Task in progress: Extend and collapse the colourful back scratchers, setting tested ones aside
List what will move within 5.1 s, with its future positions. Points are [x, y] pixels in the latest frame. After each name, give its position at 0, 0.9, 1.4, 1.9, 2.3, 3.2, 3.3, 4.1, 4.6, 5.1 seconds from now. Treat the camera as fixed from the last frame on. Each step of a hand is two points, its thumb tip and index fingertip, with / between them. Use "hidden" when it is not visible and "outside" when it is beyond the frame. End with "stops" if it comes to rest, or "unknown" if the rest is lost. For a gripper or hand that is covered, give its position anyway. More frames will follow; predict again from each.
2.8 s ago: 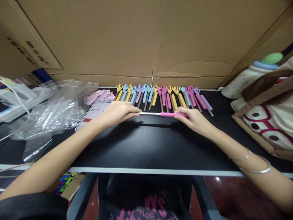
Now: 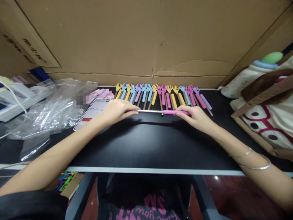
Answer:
left hand: [138, 112]/[138, 111] [139, 114]/[138, 113] [138, 112]/[138, 111] [142, 116]/[142, 114] [144, 117]/[141, 116] [144, 117]/[143, 116] [143, 117]/[142, 115] [140, 113]/[139, 112] [140, 113]/[139, 112] [141, 116]/[141, 114]
right hand: [176, 114]/[175, 116] [176, 114]/[176, 113] [175, 115]/[174, 119] [172, 117]/[172, 124] [171, 118]/[172, 123] [172, 118]/[172, 117] [172, 117]/[172, 116] [173, 115]/[175, 116] [173, 115]/[175, 119] [173, 117]/[174, 117]

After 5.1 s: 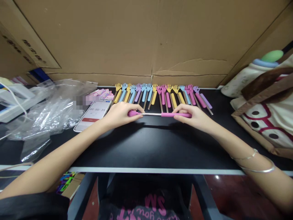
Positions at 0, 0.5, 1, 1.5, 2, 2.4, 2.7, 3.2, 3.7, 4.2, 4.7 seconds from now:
pink telescopic back scratcher: [159, 114] [159, 115] [159, 119] [158, 119] [157, 120] [157, 119] [157, 119] [158, 116] [159, 116] [158, 118] [159, 120]
left hand: [141, 115]/[141, 114] [135, 117]/[138, 113] [137, 120]/[137, 117] [138, 122]/[138, 119] [138, 119]/[138, 118] [140, 118]/[137, 117] [139, 116]/[136, 116] [141, 115]/[137, 115] [140, 114]/[137, 116] [141, 116]/[136, 116] [141, 123]/[137, 120]
right hand: [173, 116]/[175, 116] [177, 121]/[177, 117] [176, 123]/[177, 120] [175, 123]/[175, 121] [174, 123]/[175, 123] [174, 124]/[174, 123] [173, 123]/[174, 123] [173, 118]/[174, 120] [173, 119]/[174, 120] [171, 120]/[172, 121] [174, 121]/[172, 120]

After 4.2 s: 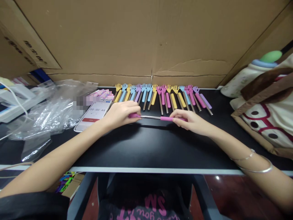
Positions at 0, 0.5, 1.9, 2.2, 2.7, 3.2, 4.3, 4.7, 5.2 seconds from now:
left hand: [141, 116]/[135, 117] [141, 123]/[137, 120] [139, 123]/[138, 121] [138, 123]/[138, 120] [136, 123]/[138, 120] [136, 123]/[138, 120] [133, 127]/[136, 120] [133, 125]/[135, 119] [133, 123]/[134, 118]
right hand: [171, 120]/[171, 121] [174, 122]/[172, 121] [173, 126]/[174, 124] [173, 125]/[174, 124] [174, 126]/[174, 125] [175, 126]/[175, 124] [178, 126]/[176, 124] stops

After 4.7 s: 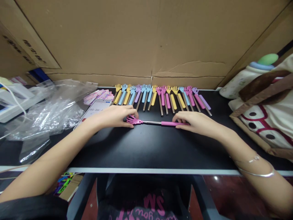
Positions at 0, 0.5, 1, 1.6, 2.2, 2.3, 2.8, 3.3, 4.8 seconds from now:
left hand: [133, 126]/[135, 119] [133, 124]/[134, 118] [134, 123]/[135, 119] [133, 124]/[135, 119] [133, 125]/[134, 118] [133, 124]/[133, 118] [132, 123]/[132, 116] [131, 123]/[131, 116] [130, 123]/[129, 114]

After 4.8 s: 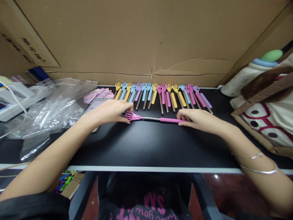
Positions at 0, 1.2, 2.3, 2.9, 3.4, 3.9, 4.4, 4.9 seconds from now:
pink telescopic back scratcher: [157, 120] [157, 119] [163, 123] [167, 123] [167, 119] [165, 121] [164, 121] [160, 120]
left hand: [130, 122]/[129, 112] [130, 119]/[129, 113] [137, 123]/[137, 116] [136, 126]/[139, 115] [141, 121]/[138, 108] [142, 122]/[141, 117] [138, 122]/[134, 120] [133, 121]/[130, 119]
right hand: [179, 123]/[182, 121] [179, 123]/[181, 121] [170, 125]/[168, 124] [175, 125]/[173, 124] [174, 123]/[172, 121] [172, 122]/[169, 122] [174, 123]/[171, 121] [184, 122]/[184, 121]

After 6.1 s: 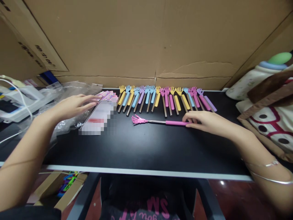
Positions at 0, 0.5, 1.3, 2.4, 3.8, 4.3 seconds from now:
pink telescopic back scratcher: [163, 122] [162, 122] [163, 122] [163, 122] [173, 118] [167, 101]
left hand: [97, 104]/[100, 99] [95, 121]/[97, 106] [117, 106]/[120, 98] [98, 113]/[99, 99] [146, 117]/[142, 116] [83, 95]/[76, 99]
right hand: [186, 125]/[186, 123] [186, 124]/[185, 123] [186, 124]/[185, 123] [186, 125]/[185, 123] [183, 118]/[182, 118] [258, 107]/[257, 104]

